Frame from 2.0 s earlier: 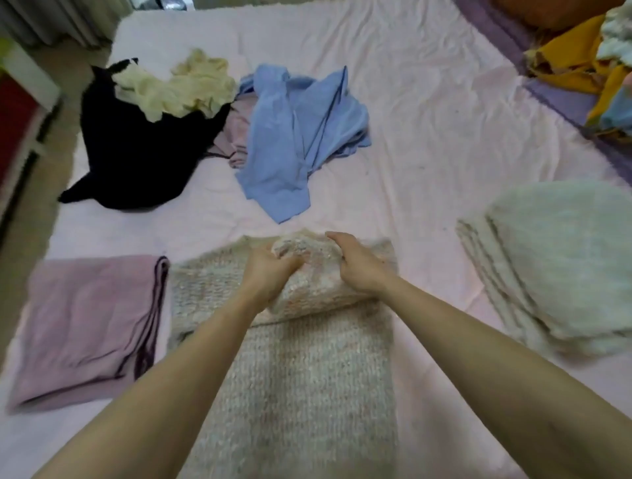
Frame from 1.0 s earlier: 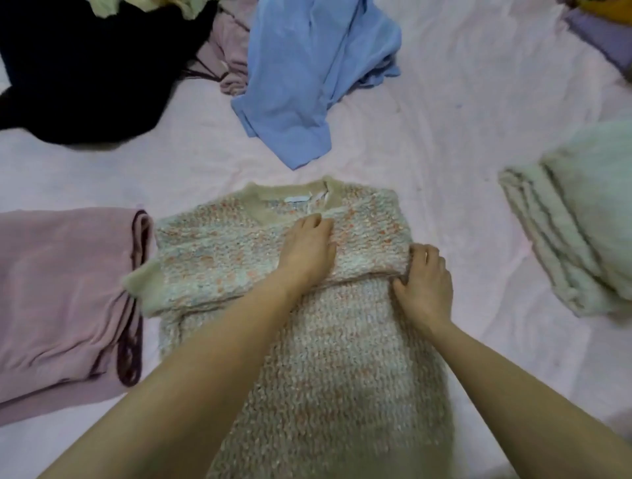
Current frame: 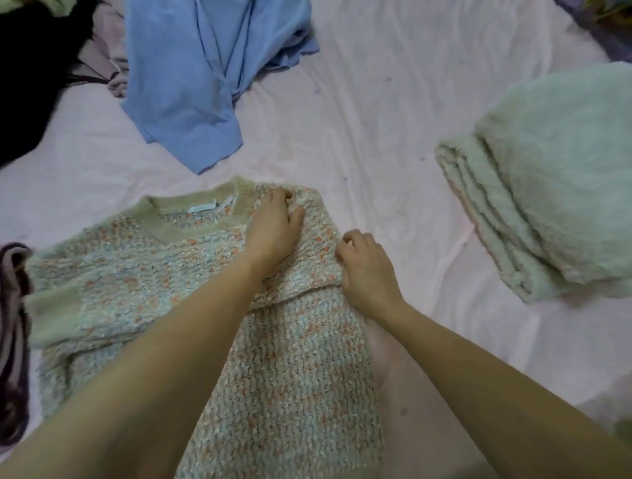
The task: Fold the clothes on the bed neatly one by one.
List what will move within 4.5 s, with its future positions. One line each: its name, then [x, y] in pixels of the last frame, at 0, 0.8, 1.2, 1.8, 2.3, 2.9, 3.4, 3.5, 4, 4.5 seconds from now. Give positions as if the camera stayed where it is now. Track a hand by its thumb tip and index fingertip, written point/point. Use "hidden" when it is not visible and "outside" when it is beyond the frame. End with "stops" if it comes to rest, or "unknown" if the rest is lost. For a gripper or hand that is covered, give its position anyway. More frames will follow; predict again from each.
speckled beige knit sweater: [257, 341] [219, 358] [214, 359] [210, 342] [199, 352] [208, 370] [207, 377] [206, 387] [194, 413] outside
left hand: [301, 203]/[289, 195] [183, 308]/[155, 303] [130, 296]/[105, 291] [74, 247]/[78, 238] [115, 289]/[98, 305] [90, 324]/[86, 296] outside/[203, 478] outside outside outside
right hand: [355, 269]/[341, 257] [238, 259]/[241, 230] [232, 239]/[241, 223] [244, 199]/[237, 185] [242, 283]/[240, 259] [293, 314]/[285, 297] outside/[271, 461] outside/[271, 459] [361, 478]/[358, 465] outside

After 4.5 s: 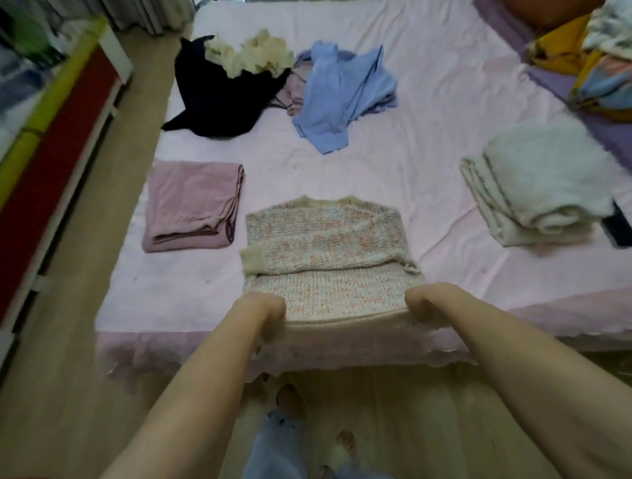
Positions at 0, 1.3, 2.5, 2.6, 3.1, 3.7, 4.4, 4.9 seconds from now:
speckled beige knit sweater: [331, 265] [333, 265] [331, 261] [334, 265] [332, 272] [452, 185] [428, 231] [425, 237]
left hand: [268, 325]/[271, 316] [312, 207]/[307, 202] [289, 214]/[275, 196] [296, 218]/[285, 201] [304, 221]/[301, 217] [424, 128]/[429, 127] [439, 175]/[446, 176] [463, 201]/[471, 198]
right hand: [416, 309]/[414, 308] [370, 208]/[365, 204] [330, 210]/[335, 199] [340, 214]/[345, 204] [352, 226]/[361, 222] [476, 178]/[497, 168] [487, 226]/[489, 218] [487, 239]/[499, 248]

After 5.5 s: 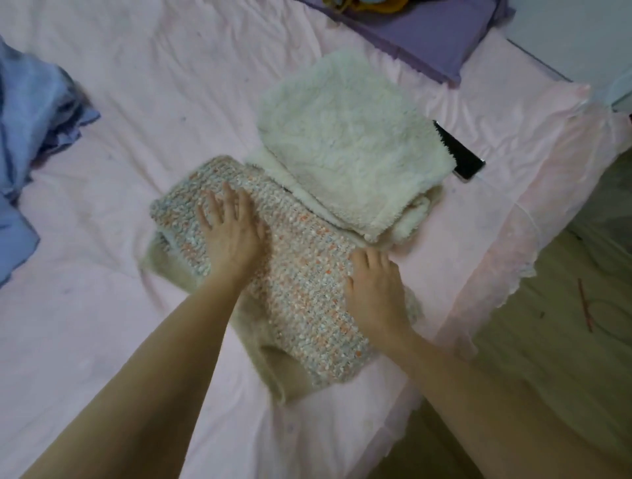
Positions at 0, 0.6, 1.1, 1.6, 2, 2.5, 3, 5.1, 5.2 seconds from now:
speckled beige knit sweater: [286, 272] [287, 280] [308, 245] stops
light blue collared shirt: [30, 133] [30, 133] [30, 133] outside outside outside outside outside outside
left hand: [262, 215]/[239, 185] [188, 197]/[177, 196] [57, 321]/outside [69, 352]/outside outside unknown
right hand: [346, 278]/[350, 257] [222, 209]/[217, 176] [88, 273]/[73, 238] outside/[5, 263] outside unknown

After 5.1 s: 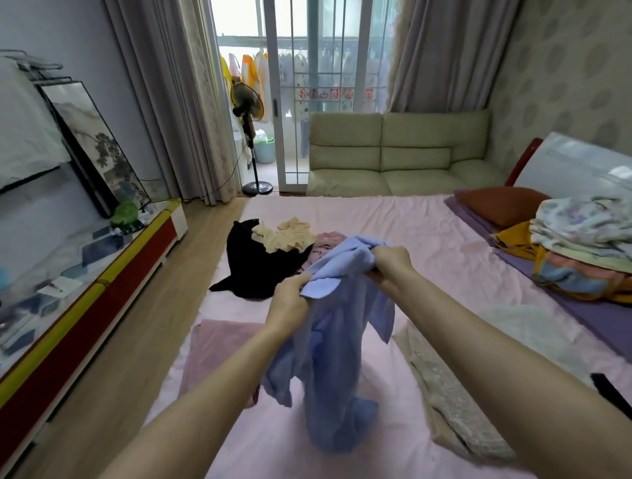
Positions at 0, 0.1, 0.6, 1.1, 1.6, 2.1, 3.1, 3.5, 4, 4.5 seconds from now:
light blue collared shirt: [334, 336] [335, 333] [332, 343] [340, 360] [339, 393] [335, 398] [336, 388] [333, 391] [335, 410] [328, 423]
left hand: [312, 292]/[324, 293] [303, 277]/[320, 272] [326, 274]/[308, 252] [301, 297]/[298, 310] [299, 315]/[297, 327] [293, 327]/[274, 335] [285, 317]/[287, 322] [270, 331]/[283, 339] [274, 369]/[281, 358] [300, 345]/[297, 350]
right hand: [366, 253]/[367, 252] [379, 250]/[397, 247] [346, 232]/[344, 234] [383, 254]/[383, 261] [380, 312]/[386, 305] [412, 325]/[403, 324] [395, 309]/[406, 315] [401, 317]/[389, 322] [377, 347]/[381, 344] [339, 364]/[346, 366]

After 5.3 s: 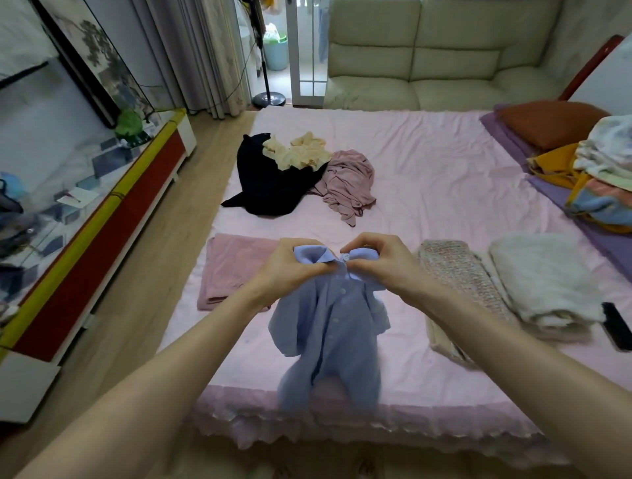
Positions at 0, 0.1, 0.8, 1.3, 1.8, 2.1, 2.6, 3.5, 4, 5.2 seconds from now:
light blue collared shirt: [331, 326] [330, 324] [326, 328] [329, 329] [330, 331] [330, 329] [332, 327] [331, 327] [333, 328] [342, 333]
left hand: [340, 262]/[331, 273] [340, 260]/[333, 269] [323, 263]/[327, 265] [333, 265]/[337, 263] [338, 262]/[343, 261] [338, 256]/[343, 257] [338, 257]/[343, 264] [337, 262]/[343, 267] [345, 254]/[350, 258] [341, 275]/[339, 272]
right hand: [347, 262]/[343, 256] [346, 259]/[343, 249] [350, 266]/[341, 265] [345, 266]/[344, 265] [347, 262]/[347, 264] [343, 260]/[344, 259] [352, 260]/[347, 254] [350, 259]/[353, 255] [350, 266]/[353, 265] [349, 271]/[364, 268]

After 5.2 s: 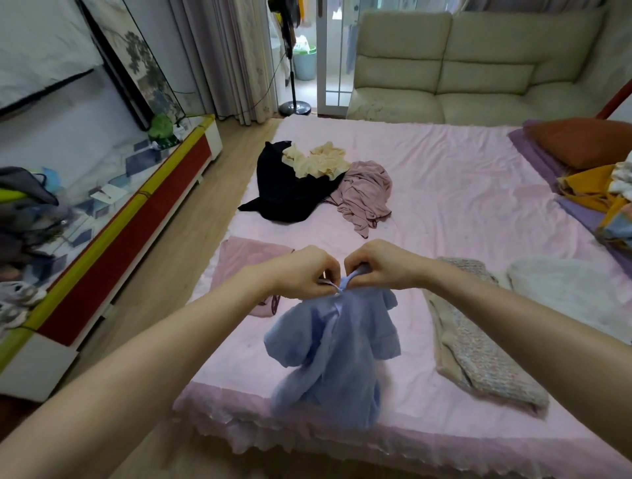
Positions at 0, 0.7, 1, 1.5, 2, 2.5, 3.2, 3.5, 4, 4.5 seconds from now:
light blue collared shirt: [334, 348] [326, 336] [314, 378] [282, 440] [350, 361] [365, 299] [353, 309] stops
left hand: [338, 287]/[336, 285] [320, 255]/[293, 256] [319, 284]/[289, 270] [313, 327]/[264, 276] [308, 258]/[311, 250] [344, 250]/[340, 248] [357, 326]/[337, 323] [328, 323]/[329, 328] [315, 338]/[307, 340] [304, 343]/[308, 339]
right hand: [346, 284]/[361, 282] [400, 255]/[398, 247] [385, 309]/[410, 272] [389, 376]/[376, 355] [393, 296]/[402, 297] [399, 248]/[398, 251] [360, 332]/[361, 332] [339, 342]/[340, 349] [316, 346]/[317, 363] [322, 348]/[326, 350]

